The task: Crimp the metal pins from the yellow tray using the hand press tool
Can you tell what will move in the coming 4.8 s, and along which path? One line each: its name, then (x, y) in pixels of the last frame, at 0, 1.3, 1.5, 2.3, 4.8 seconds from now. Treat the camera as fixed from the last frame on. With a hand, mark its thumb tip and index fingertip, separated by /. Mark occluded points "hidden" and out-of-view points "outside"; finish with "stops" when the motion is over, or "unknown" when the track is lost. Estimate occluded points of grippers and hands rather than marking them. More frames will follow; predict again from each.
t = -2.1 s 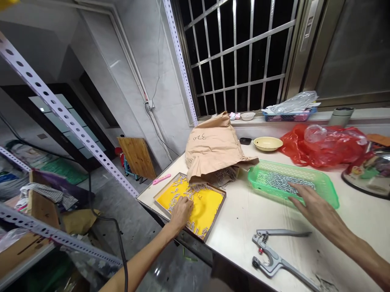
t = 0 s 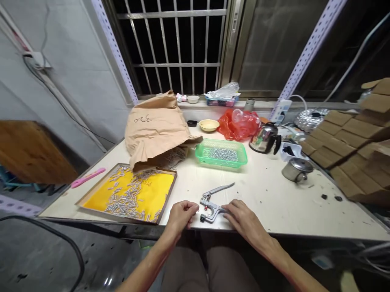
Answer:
silver hand press pliers: (214, 207) (217, 204) (215, 204) (224, 202) hidden
small metal pin: (197, 212) (208, 210) (208, 211) hidden hidden
left hand: (200, 205)/(198, 210) (216, 210)/(205, 217) (215, 212)/(205, 217) (223, 208)/(224, 201) unknown
right hand: (227, 213)/(221, 209) (234, 215)/(229, 186) (232, 214)/(223, 184) (233, 210)/(232, 199) (182, 201)/(178, 200)

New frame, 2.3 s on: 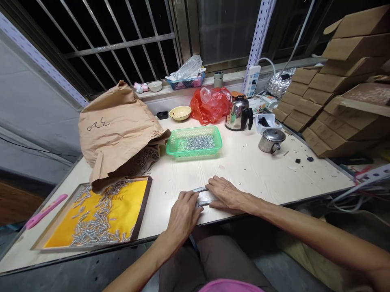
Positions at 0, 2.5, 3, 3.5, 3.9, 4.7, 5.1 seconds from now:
silver hand press pliers: (203, 198) hidden (188, 210) (195, 211) (196, 209) (197, 205) (197, 201)
right hand: (212, 205)/(210, 193) (136, 227)/(132, 227) (209, 184)/(207, 175) (230, 210)/(226, 203) (227, 208)/(223, 204) (221, 209)/(216, 205) (218, 199)/(215, 200)

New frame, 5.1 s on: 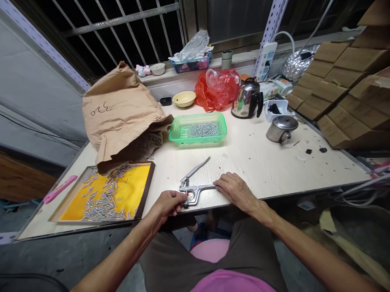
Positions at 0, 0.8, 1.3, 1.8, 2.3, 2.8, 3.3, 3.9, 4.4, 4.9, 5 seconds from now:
silver hand press pliers: (197, 187) (197, 187) (196, 187) (195, 188) (201, 183) (206, 185) (196, 183) (194, 192) (195, 198) (194, 201) (194, 201)
left hand: (191, 195)/(187, 201) (193, 199)/(186, 204) (192, 199)/(184, 205) (188, 198)/(184, 207) (202, 191)/(203, 174) (205, 189)/(205, 185) (206, 195)/(211, 188) (222, 218)/(220, 201) (228, 227)/(223, 201) (135, 208)/(144, 200) (115, 210)/(125, 204)
right hand: (218, 186)/(216, 187) (212, 191)/(210, 178) (202, 195)/(194, 169) (202, 194)/(193, 170) (209, 194)/(202, 172) (209, 189)/(211, 183) (209, 185)/(211, 179) (187, 199)/(189, 200) (171, 193)/(170, 195) (199, 143)/(198, 134) (201, 166)/(199, 160)

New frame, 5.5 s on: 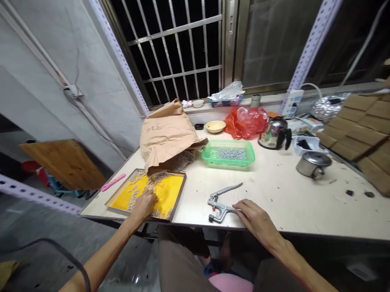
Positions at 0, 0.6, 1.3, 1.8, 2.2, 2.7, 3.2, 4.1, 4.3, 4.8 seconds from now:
silver hand press pliers: (224, 207) (224, 203) (226, 199) (226, 199) (227, 200) (225, 200) (228, 200) (237, 198) (237, 198) (225, 203)
left hand: (158, 198)/(158, 204) (219, 204)/(213, 209) (224, 203)/(214, 210) (225, 207)/(215, 212) (226, 210)/(215, 215) (227, 210)/(215, 215) (226, 204)/(224, 200) (235, 202)/(235, 201) (235, 204)/(237, 198) (248, 222)/(251, 212)
right hand: (239, 210)/(233, 209) (238, 207)/(237, 209) (239, 203)/(239, 205) (241, 203)/(239, 206) (236, 207)/(233, 186) (235, 206)/(228, 184) (236, 205)/(228, 184) (239, 203)/(241, 201) (240, 206)/(242, 198) (235, 185)/(235, 185)

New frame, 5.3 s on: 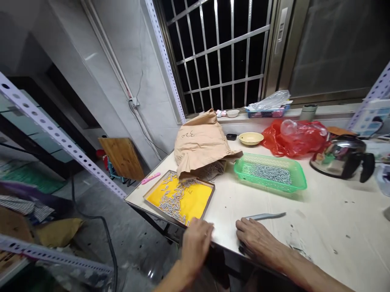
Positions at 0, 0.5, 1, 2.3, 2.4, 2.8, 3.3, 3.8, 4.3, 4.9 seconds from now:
silver hand press pliers: (261, 230) (259, 239) (259, 231) (262, 232) (263, 232) (258, 231) (261, 232) (274, 233) (280, 238) (272, 239)
left hand: (212, 230)/(215, 230) (181, 197)/(181, 199) (188, 194)/(187, 197) (257, 238)/(245, 239) (256, 239)/(243, 240) (256, 239)/(242, 239) (248, 229)/(242, 235) (265, 238)/(272, 221) (278, 243)/(279, 238) (281, 254)/(272, 231)
right hand: (244, 237)/(243, 243) (276, 165)/(276, 162) (277, 239)/(271, 238) (281, 247)/(279, 246) (279, 249)/(276, 234) (273, 247)/(264, 206) (274, 245)/(265, 217) (288, 259)/(282, 223) (287, 249)/(289, 244) (282, 242)/(277, 228)

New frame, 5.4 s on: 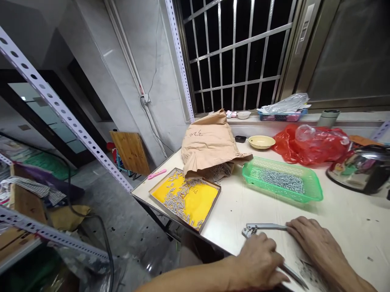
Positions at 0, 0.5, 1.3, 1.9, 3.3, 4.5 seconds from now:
silver hand press pliers: (268, 242) (265, 248) (265, 248) (263, 241) (265, 239) (260, 238)
left hand: (292, 286)/(275, 266) (186, 197)/(184, 200) (183, 200)/(186, 200) (229, 228)/(231, 230) (257, 238)/(243, 240) (261, 244)/(243, 242)
right hand: (288, 229)/(288, 228) (311, 283)/(292, 258) (309, 272)/(298, 258) (299, 262)/(295, 255) (300, 259)/(296, 252) (274, 261)/(270, 215)

